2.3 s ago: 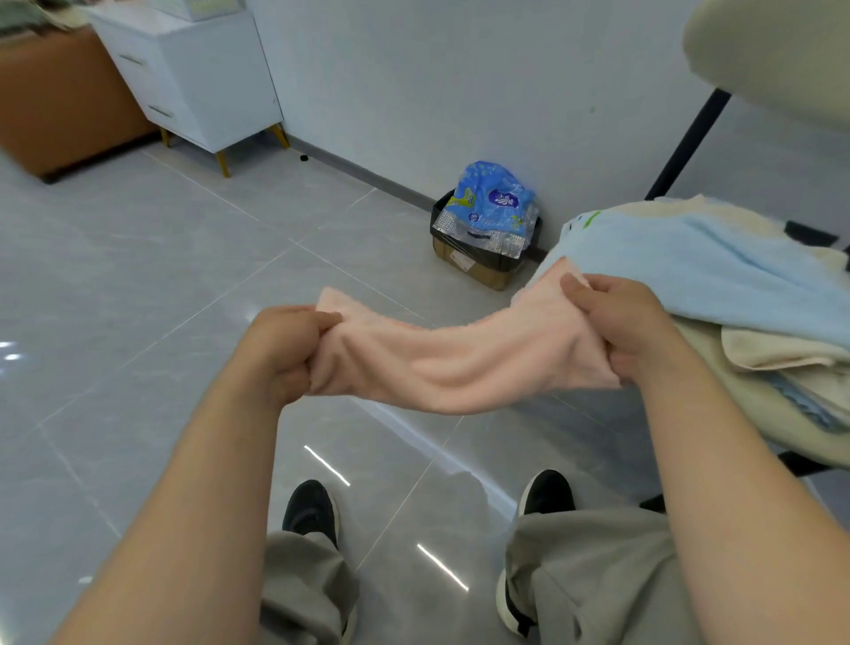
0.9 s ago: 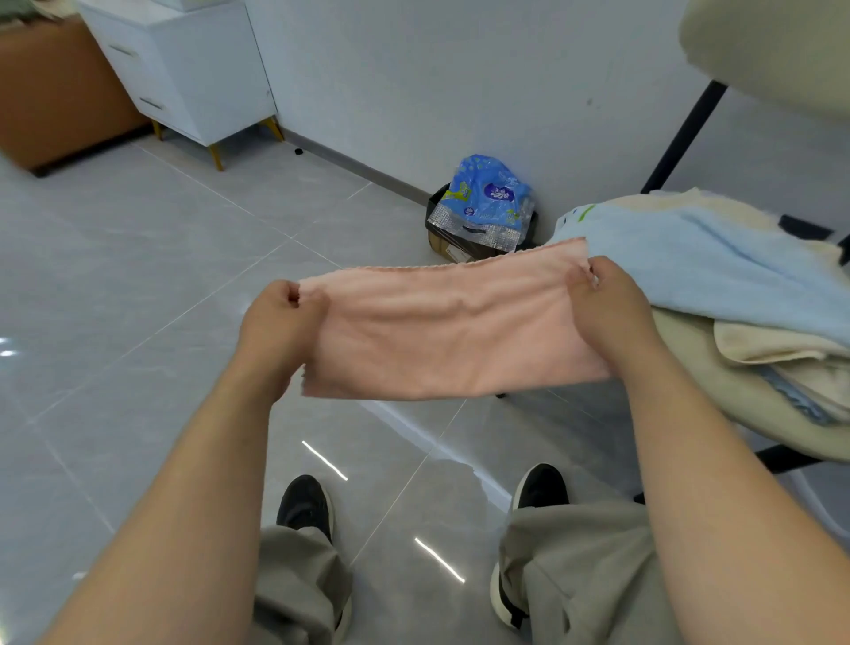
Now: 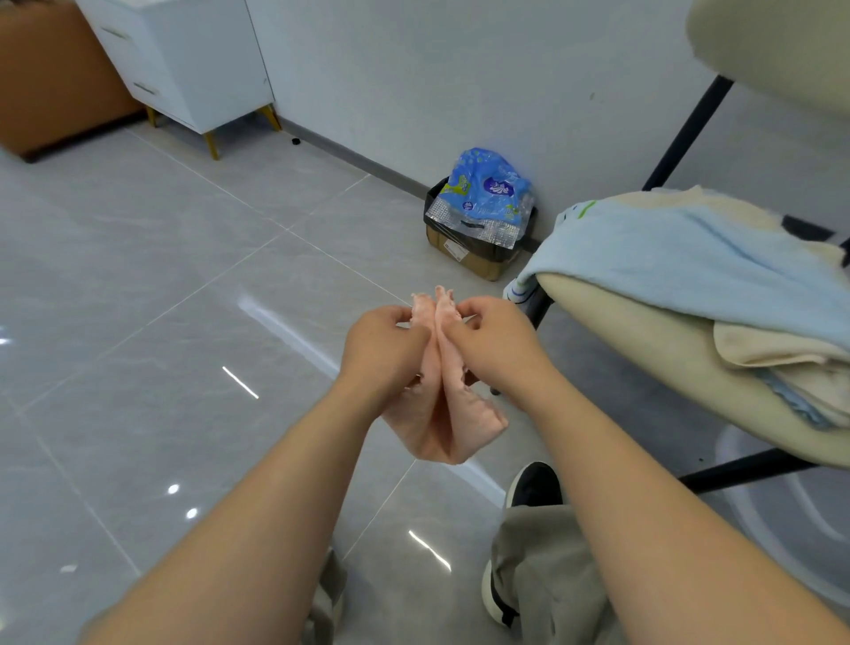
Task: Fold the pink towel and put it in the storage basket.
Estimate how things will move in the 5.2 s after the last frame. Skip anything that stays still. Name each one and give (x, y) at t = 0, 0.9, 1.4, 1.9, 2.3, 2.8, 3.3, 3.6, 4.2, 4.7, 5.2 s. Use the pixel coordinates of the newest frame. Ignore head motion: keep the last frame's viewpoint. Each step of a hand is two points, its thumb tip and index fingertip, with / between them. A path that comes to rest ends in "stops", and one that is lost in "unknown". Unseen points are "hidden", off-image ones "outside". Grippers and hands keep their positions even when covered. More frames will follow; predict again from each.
pink towel: (442, 406) (427, 395) (441, 350) (441, 331) (456, 328) (466, 329) (454, 316) (456, 314) (448, 313) (439, 329) (442, 318)
left hand: (425, 302)/(432, 321) (441, 356)/(463, 325) (378, 354)/(388, 355) (381, 270)/(393, 296) (399, 278)/(394, 297) (413, 298)/(422, 311) (397, 272)/(396, 299) (393, 275)/(394, 299) (383, 274)/(378, 300) (387, 288)/(389, 308) (384, 307)/(391, 309)
right hand: (446, 294)/(444, 330) (440, 341)/(438, 294) (477, 309)/(478, 315) (504, 256)/(515, 280) (518, 250)/(530, 275) (530, 248)/(535, 271) (525, 257)/(527, 273) (524, 253)/(529, 265) (521, 263)/(524, 274) (485, 290)/(478, 304) (491, 320)/(480, 305)

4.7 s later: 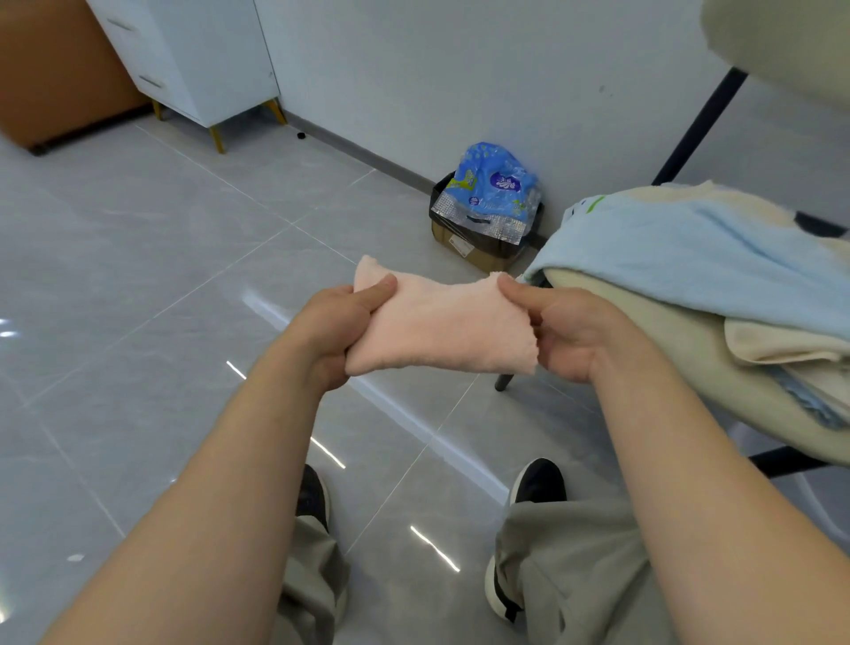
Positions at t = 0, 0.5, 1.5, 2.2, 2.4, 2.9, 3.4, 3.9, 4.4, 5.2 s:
pink towel: (446, 323) (449, 312) (447, 281) (453, 314) (456, 306) (451, 290) (439, 333) (344, 118) hidden outside
left hand: (395, 281)/(396, 301) (392, 300)/(399, 302) (363, 261)/(363, 245) (405, 308)/(404, 295) (411, 299)/(416, 298) (394, 274)/(397, 287) (394, 326)/(399, 332) (224, 99)/(241, 117) unknown
right hand: (493, 284)/(486, 298) (500, 314)/(488, 299) (531, 269)/(531, 250) (494, 291)/(494, 282) (504, 282)/(495, 286) (507, 256)/(511, 277) (485, 327)/(474, 333) (441, 112)/(434, 137) unknown

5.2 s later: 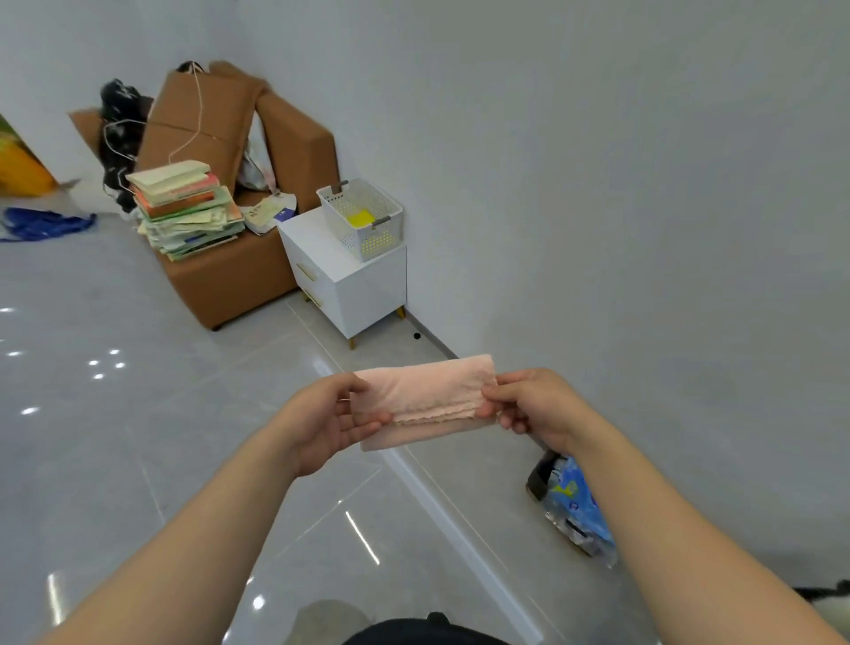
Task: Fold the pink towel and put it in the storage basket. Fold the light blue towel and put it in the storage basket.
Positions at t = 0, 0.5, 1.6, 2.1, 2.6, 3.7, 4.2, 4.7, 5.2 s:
pink towel: (425, 400) (357, 266) (348, 185) (347, 211) (351, 218) (353, 220) (353, 220) (353, 220) hidden
left hand: (368, 387)/(373, 395) (321, 263)/(323, 261) (336, 190)/(339, 189) (343, 219)/(336, 217) (338, 224)/(334, 220) (334, 177)/(336, 184) (339, 162)/(340, 163) (384, 236)/(383, 241) (470, 441)/(471, 452)
right hand: (484, 395)/(479, 397) (382, 238)/(389, 261) (359, 179)/(358, 181) (346, 200)/(353, 209) (363, 214)/(361, 209) (360, 182)/(359, 184) (367, 161)/(360, 162) (395, 254)/(394, 252) (471, 526)/(471, 513)

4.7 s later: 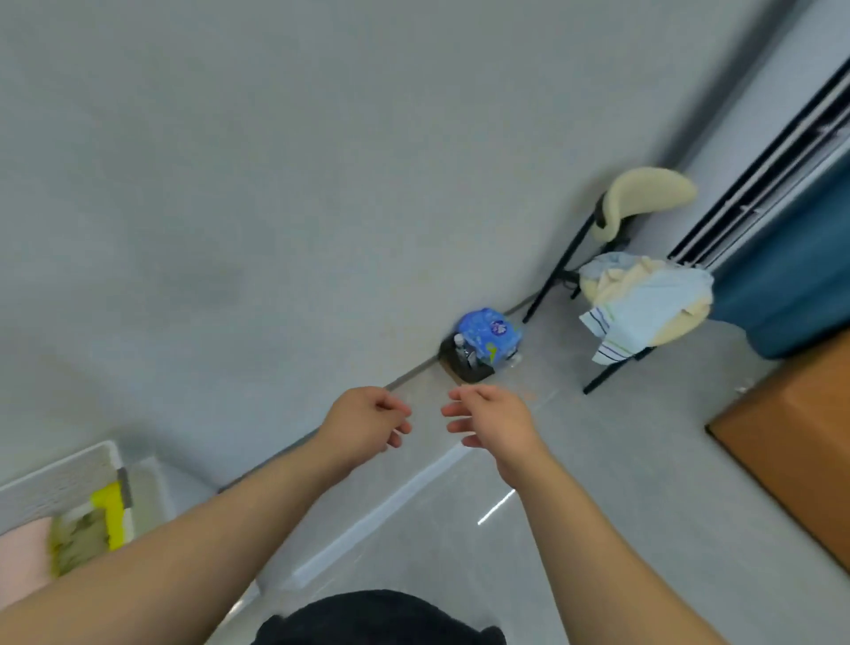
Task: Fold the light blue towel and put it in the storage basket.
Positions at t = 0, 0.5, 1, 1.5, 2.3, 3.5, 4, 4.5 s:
light blue striped towel: (647, 306) (647, 306) (647, 306) (647, 306) (631, 307) (825, 327) (758, 360) (696, 399)
left hand: (394, 415)/(404, 417) (697, 347)/(703, 348) (758, 255)/(762, 259) (747, 252)/(747, 254) (696, 306)/(694, 301) outside/(841, 312) (804, 365)/(782, 375) (736, 439)/(731, 438)
right hand: (464, 393)/(449, 398) (777, 352)/(760, 353) (831, 261)/(820, 266) (770, 247)/(773, 254) (661, 290)/(646, 279) outside (796, 316)/(786, 322) (722, 354)/(724, 360)

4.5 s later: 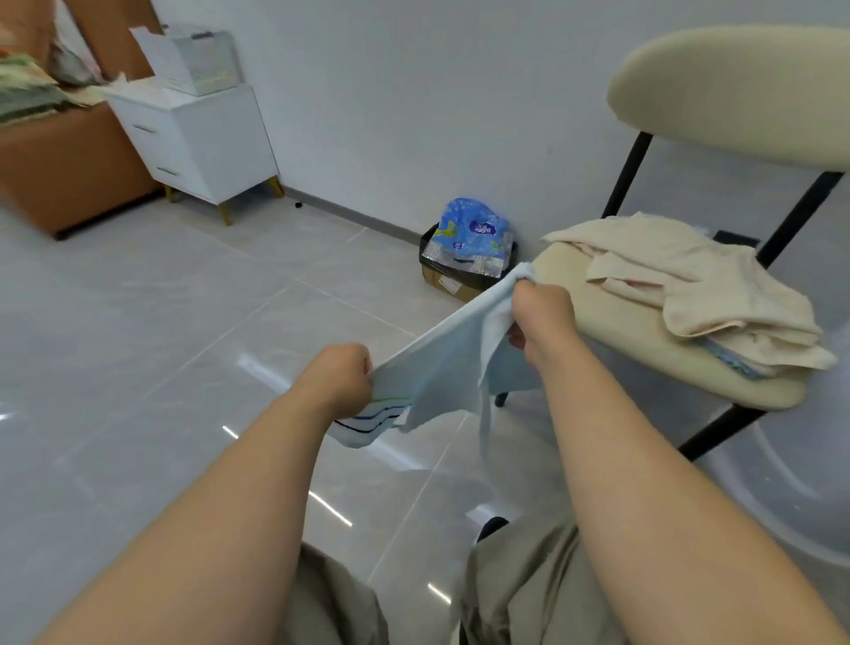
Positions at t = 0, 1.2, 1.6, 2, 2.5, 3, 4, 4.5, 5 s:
light blue striped towel: (452, 366) (469, 355) (483, 353) (470, 364) (434, 379) (442, 401) (401, 413) (457, 403) (444, 368)
left hand: (357, 379)/(359, 378) (381, 399)/(403, 397) (438, 427)/(418, 427) (364, 360)/(385, 363) (336, 309)/(365, 298) (372, 307)/(391, 300) (415, 328)/(389, 309) (415, 386)/(421, 356) (411, 385)/(410, 378)
right hand: (520, 288)/(511, 299) (540, 266)/(515, 270) (537, 266)/(512, 269) (565, 281)/(536, 277) (537, 340)/(537, 333) (537, 352)/(538, 352) (423, 349)/(407, 316) (446, 320)/(446, 322) (467, 281)/(460, 280)

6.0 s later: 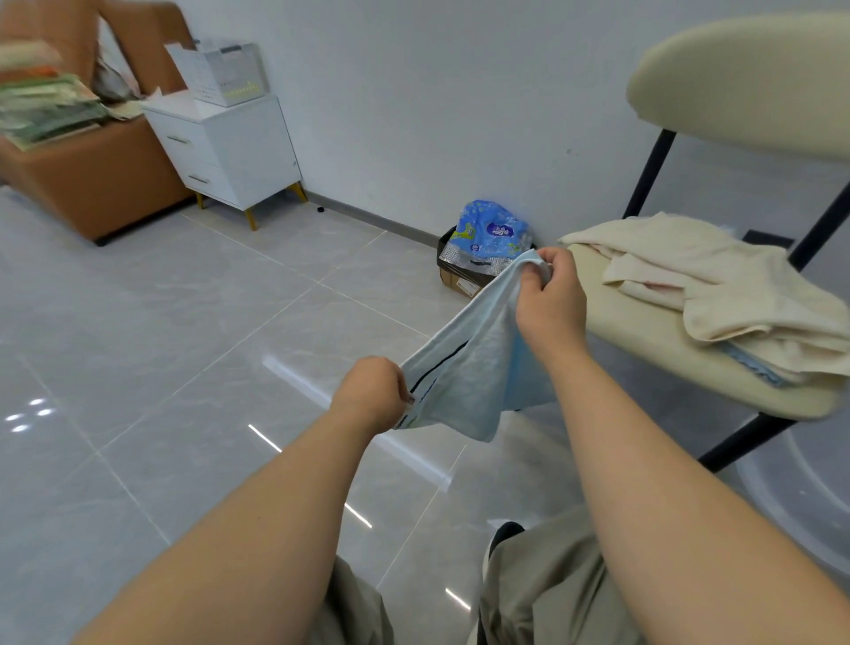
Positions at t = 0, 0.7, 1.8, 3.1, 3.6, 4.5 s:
light blue striped towel: (475, 356) (470, 352) (472, 347) (493, 388) (476, 405) (478, 403)
left hand: (396, 398)/(397, 401) (419, 397)/(395, 369) (456, 397)/(428, 345) (421, 410)/(421, 403) (415, 389)/(415, 391) (428, 362)/(430, 363)
right hand: (533, 265)/(532, 259) (507, 255)/(505, 254) (483, 259)/(482, 261) (567, 300)/(549, 283) (559, 332)/(554, 327) (570, 329)/(570, 334)

